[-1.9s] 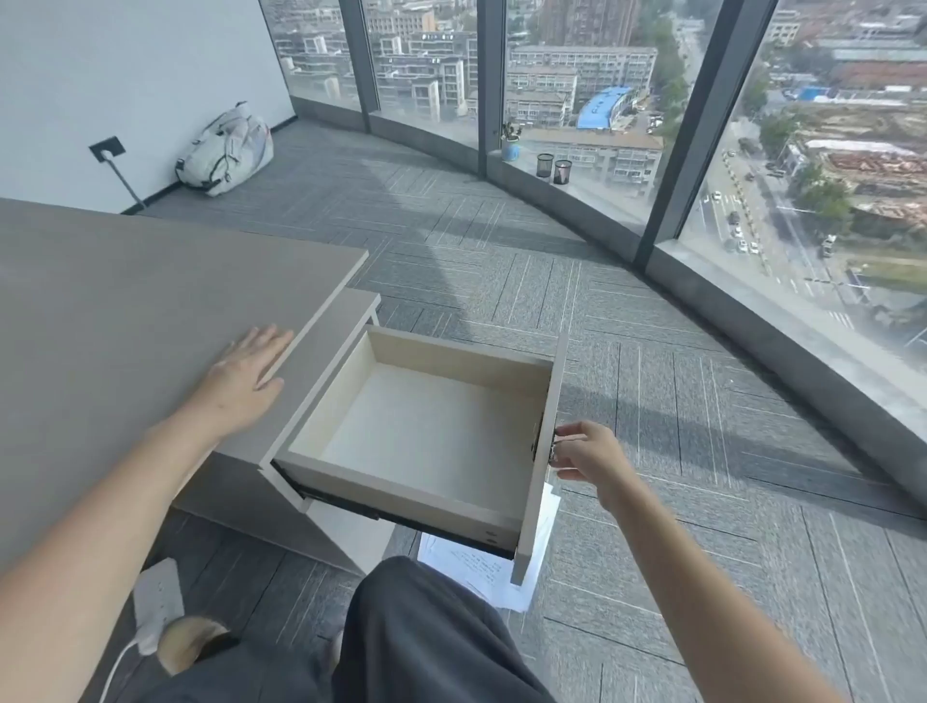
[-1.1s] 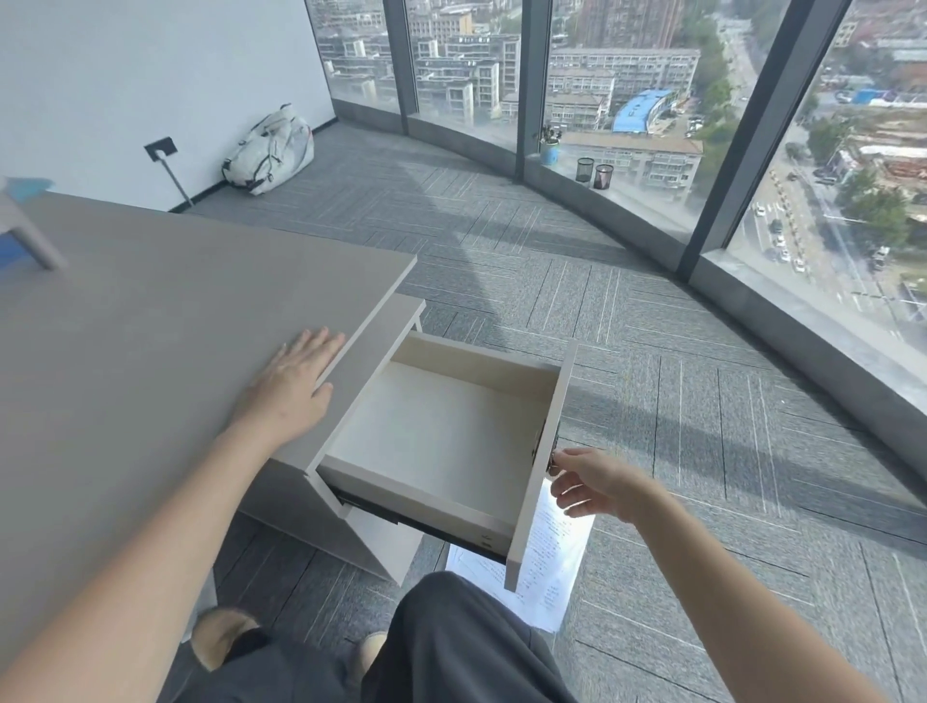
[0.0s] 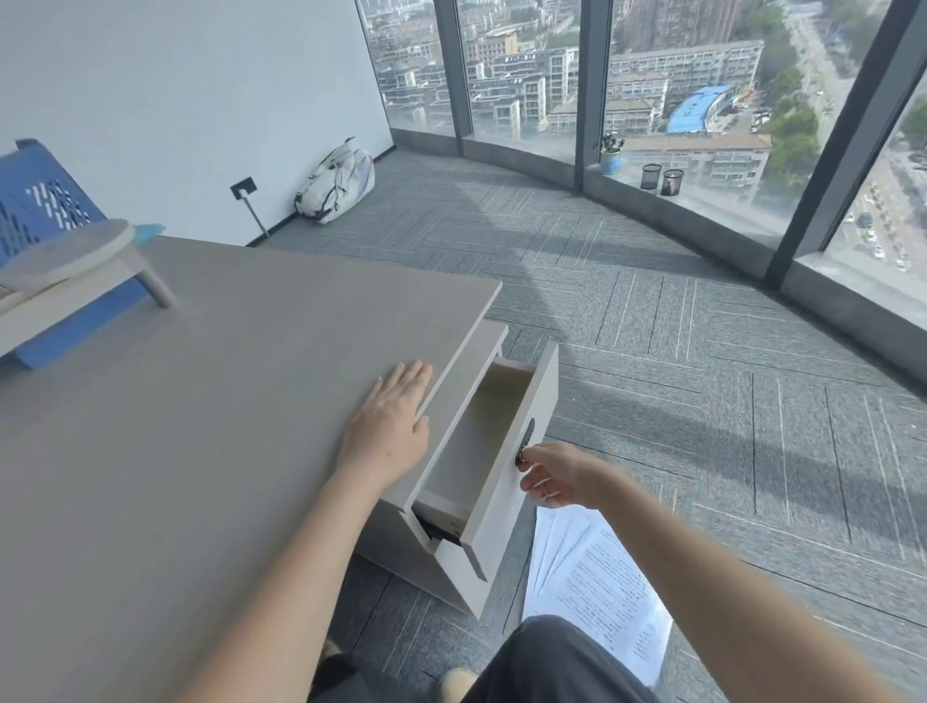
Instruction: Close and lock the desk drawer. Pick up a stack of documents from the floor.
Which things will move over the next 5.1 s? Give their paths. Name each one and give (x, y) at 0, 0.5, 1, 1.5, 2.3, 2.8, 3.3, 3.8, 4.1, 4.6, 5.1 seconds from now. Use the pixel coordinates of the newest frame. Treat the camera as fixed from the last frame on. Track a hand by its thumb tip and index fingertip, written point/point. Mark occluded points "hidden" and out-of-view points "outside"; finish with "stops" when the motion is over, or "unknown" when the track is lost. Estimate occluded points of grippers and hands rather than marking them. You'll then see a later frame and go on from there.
gray desk drawer: (492, 452) (471, 444) (462, 428) stops
small metal drawer key: (521, 462) (477, 447) (464, 440) (464, 441) (468, 437) stops
left hand: (419, 411)/(424, 358) (417, 408)/(423, 354) (418, 408)/(422, 354) (417, 409)/(423, 354) (424, 421)/(421, 361) (484, 422)/(484, 381) (610, 444)/(615, 417) (648, 467)/(649, 448) (651, 477)/(647, 463) (589, 497)/(586, 492) (556, 560)/(554, 554)
right hand: (525, 463)/(525, 474) (482, 446)/(480, 461) (469, 444)/(468, 452) (472, 442)/(468, 460) (474, 451)/(472, 442) (558, 450)/(554, 444) (747, 481)/(734, 467) (807, 511)/(793, 504) (766, 488)/(755, 485) (668, 496)/(663, 501) (653, 571)/(651, 570)

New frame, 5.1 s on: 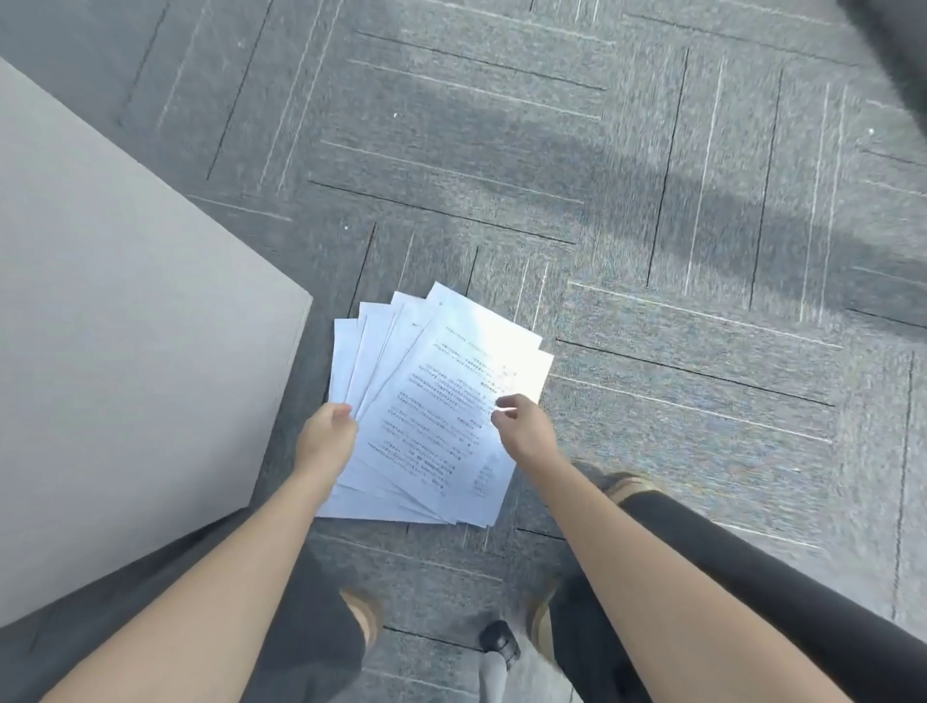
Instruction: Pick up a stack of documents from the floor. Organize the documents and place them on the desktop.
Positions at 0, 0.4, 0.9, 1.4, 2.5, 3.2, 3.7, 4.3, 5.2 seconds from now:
stack of printed white documents: (432, 409) (432, 409) (426, 404) (431, 406) (431, 388) hidden hidden hidden hidden
left hand: (350, 423)/(352, 406) (346, 400)/(330, 386) (335, 395)/(343, 389) (349, 396)/(358, 391) (409, 358)/(419, 350) unknown
right hand: (501, 412)/(500, 402) (522, 415)/(525, 411) (512, 398)/(513, 395) (513, 414)/(514, 401) (458, 368)/(472, 393) unknown

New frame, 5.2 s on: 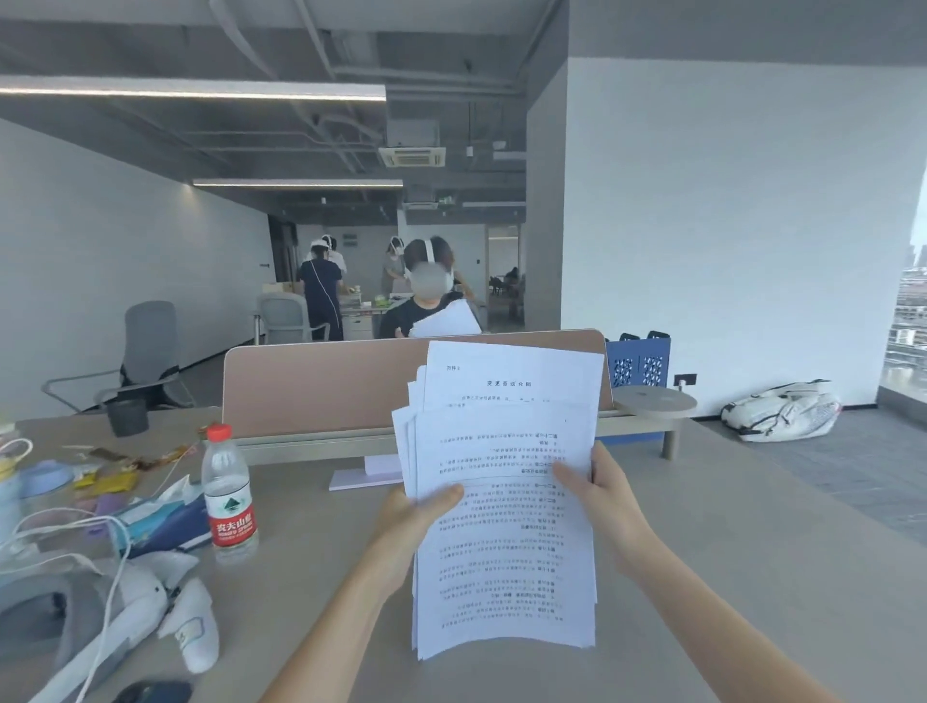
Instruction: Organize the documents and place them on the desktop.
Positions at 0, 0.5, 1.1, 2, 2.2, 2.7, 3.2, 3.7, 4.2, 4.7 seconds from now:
stack of printed white documents: (504, 496) (504, 514) (506, 522) (519, 493) (516, 491) (516, 506) (600, 530) (724, 524) (728, 509) (717, 507)
left hand: (466, 493)/(465, 478) (467, 495)/(472, 483) (479, 525)/(479, 507) (489, 511)/(489, 500) (485, 519)/(487, 518) (487, 528)/(491, 533) (538, 532)/(547, 527) (673, 524)/(683, 518) (691, 507)/(688, 506) (691, 508)/(685, 507)
right hand: (556, 466)/(555, 447) (550, 421)/(573, 351) (560, 465)/(577, 434) (572, 494)/(570, 486) (570, 510)/(570, 520) (569, 527)/(567, 532) (667, 539)/(648, 536) (790, 528)/(773, 530) (798, 505)/(782, 494) (791, 511)/(770, 498)

